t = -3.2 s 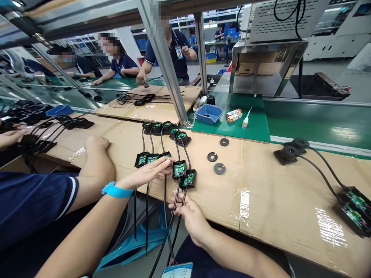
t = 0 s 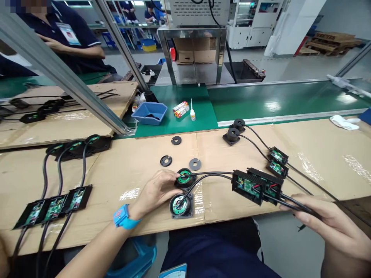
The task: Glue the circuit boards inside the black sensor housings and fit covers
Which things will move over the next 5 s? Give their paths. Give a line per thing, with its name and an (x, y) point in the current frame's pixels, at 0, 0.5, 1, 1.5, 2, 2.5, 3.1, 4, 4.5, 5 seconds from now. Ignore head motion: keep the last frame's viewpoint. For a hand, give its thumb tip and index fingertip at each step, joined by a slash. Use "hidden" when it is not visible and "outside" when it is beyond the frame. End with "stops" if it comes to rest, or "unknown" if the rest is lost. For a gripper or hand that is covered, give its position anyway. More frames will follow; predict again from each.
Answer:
black sensor housing with cabled box: (181, 205) (182, 206) (205, 193) (206, 195) (206, 195) (203, 196) (205, 215) stops
black sensor housing with cabled box: (185, 178) (187, 180) (209, 171) stops
small white glue bottle: (192, 114) (192, 114) (192, 114) (192, 114) (192, 113) (233, 135) (255, 192) (245, 198) stops
left hand: (180, 192)/(177, 179) (183, 193)/(183, 182) (210, 215)/(206, 170) (199, 162)/(201, 151) (196, 197)/(191, 168) (205, 200)/(202, 186) (207, 219)/(205, 199) (206, 216)/(207, 199) stops
right hand: (293, 215)/(280, 205) (284, 205)/(277, 200) (290, 180)/(286, 181) (244, 156)/(242, 149) (189, 112)/(192, 110) (232, 131)/(225, 133) (259, 187)/(250, 190) (237, 198)/(236, 197) stops

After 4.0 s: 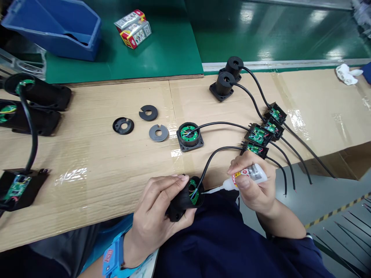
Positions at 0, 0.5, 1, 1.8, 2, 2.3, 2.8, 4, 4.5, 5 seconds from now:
black sensor housing with cabled box: (187, 196) (187, 196) (187, 195) (186, 196) (191, 195) (192, 192) (195, 192) (184, 172) stops
black sensor housing with cabled box: (190, 136) (190, 136) (190, 136) (190, 136) (190, 136) (190, 136) (190, 136) (180, 138) stops
small white glue bottle: (245, 178) (244, 178) (245, 175) (249, 169) (244, 165) (235, 169) (235, 162) (231, 115) (230, 117) (235, 108)
left hand: (189, 195)/(189, 180) (189, 195)/(190, 179) (190, 195)/(191, 179) (193, 205)/(191, 178) (197, 206)/(193, 178) (197, 205)/(194, 177) (201, 201)/(194, 177) (180, 144)/(189, 119) (182, 145)/(191, 120) (187, 149)/(189, 126)
right hand: (235, 180)/(231, 176) (233, 179)/(229, 176) (232, 177)/(230, 175) (243, 168)/(234, 169) (237, 166)/(229, 169) (212, 178)/(220, 178) (212, 170)/(222, 171) (227, 112)/(224, 123) (220, 117)/(220, 124) (232, 104)/(224, 117)

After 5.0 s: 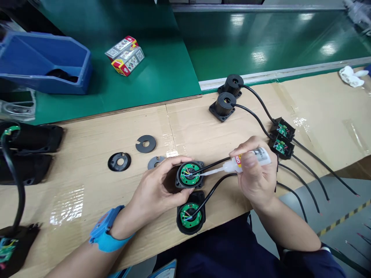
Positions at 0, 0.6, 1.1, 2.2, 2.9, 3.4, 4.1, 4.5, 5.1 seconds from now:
black sensor housing with cabled box: (185, 176) (188, 177) (193, 173) stops
small white glue bottle: (248, 160) (223, 163) (246, 148) (167, 75) stops
black slotted ring cover: (156, 163) (156, 163) (156, 163) (154, 161) (183, 197) (189, 232) (188, 223) (188, 218) (191, 216)
left hand: (192, 185)/(192, 160) (191, 186)/(194, 160) (180, 182)/(178, 149) (157, 177)/(147, 153) (188, 214)/(154, 198) (191, 256)/(194, 219) unknown
right hand: (243, 152)/(233, 159) (198, 172)/(212, 168) (239, 140)/(232, 144) (177, 83)/(181, 57) (213, 208)/(216, 202) (212, 205)/(215, 199) (211, 241)/(211, 229) (191, 244)/(197, 231) (188, 243)/(195, 231)

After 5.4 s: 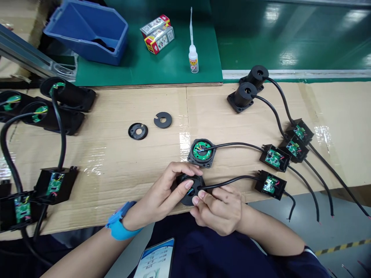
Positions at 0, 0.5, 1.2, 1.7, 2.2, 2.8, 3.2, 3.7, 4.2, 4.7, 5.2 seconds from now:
black sensor housing with cabled box: (202, 152) (202, 152) (202, 152) (202, 152) (195, 153) (192, 152) stops
black slotted ring cover: (163, 120) (163, 120) (163, 120) (163, 120) (163, 120) (163, 120) (163, 120) (165, 118) (165, 126) (191, 145) (191, 146)
left hand: (188, 183)/(193, 176) (179, 191)/(187, 191) (178, 192)/(190, 195) (179, 184)/(190, 185) (199, 160)/(199, 142) (196, 161)/(195, 150) (165, 126)/(162, 111) (168, 125)/(161, 124) (171, 135)/(169, 132) (199, 159)/(199, 134) (198, 146)/(196, 141)
right hand: (191, 208)/(197, 204) (192, 207)/(197, 205) (199, 199)/(202, 199) (194, 202)/(202, 200) (196, 201)/(202, 198) (197, 200)/(202, 198) stops

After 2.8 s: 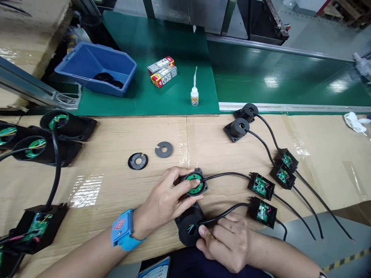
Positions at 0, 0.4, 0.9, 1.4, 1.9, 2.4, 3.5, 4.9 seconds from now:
black slotted ring cover: (164, 150) (164, 150) (167, 148) (169, 159) (195, 183) (195, 184) (192, 184) (196, 186)
left hand: (198, 194)/(197, 183) (171, 165)/(167, 148) (170, 155)/(163, 153) (174, 169)/(171, 164) (203, 198)/(202, 171) (202, 186)/(198, 175) (193, 175)/(204, 161) (189, 194)/(202, 190)
right hand: (200, 238)/(204, 234) (202, 237)/(205, 236) (200, 235)/(205, 236) (201, 237)/(205, 234) (201, 238)/(206, 234) (200, 236)/(206, 235) (189, 221)/(195, 195) (216, 184)/(215, 171)

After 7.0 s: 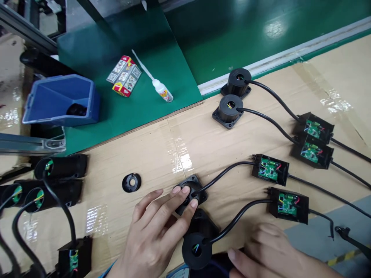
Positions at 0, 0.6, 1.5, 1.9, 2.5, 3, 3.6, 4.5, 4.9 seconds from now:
black sensor housing with cabled box: (190, 195) (179, 196) (174, 198) (178, 198) (184, 197) (191, 201) (190, 199) (186, 196) (187, 196)
black slotted ring cover: (188, 198) (179, 198) (175, 200) (178, 200) (183, 199) (189, 202) (188, 200) stops
left hand: (176, 214)/(196, 205) (172, 225)/(195, 206) (169, 230)/(192, 206) (173, 224)/(194, 205) (175, 217)/(194, 207) (203, 233)/(212, 213) (181, 210)/(200, 202) (173, 209)/(198, 202) (182, 213)/(193, 204)
right hand: (232, 255)/(228, 252) (211, 239)/(208, 228) (190, 259)/(206, 242) (205, 260)/(214, 250) unknown

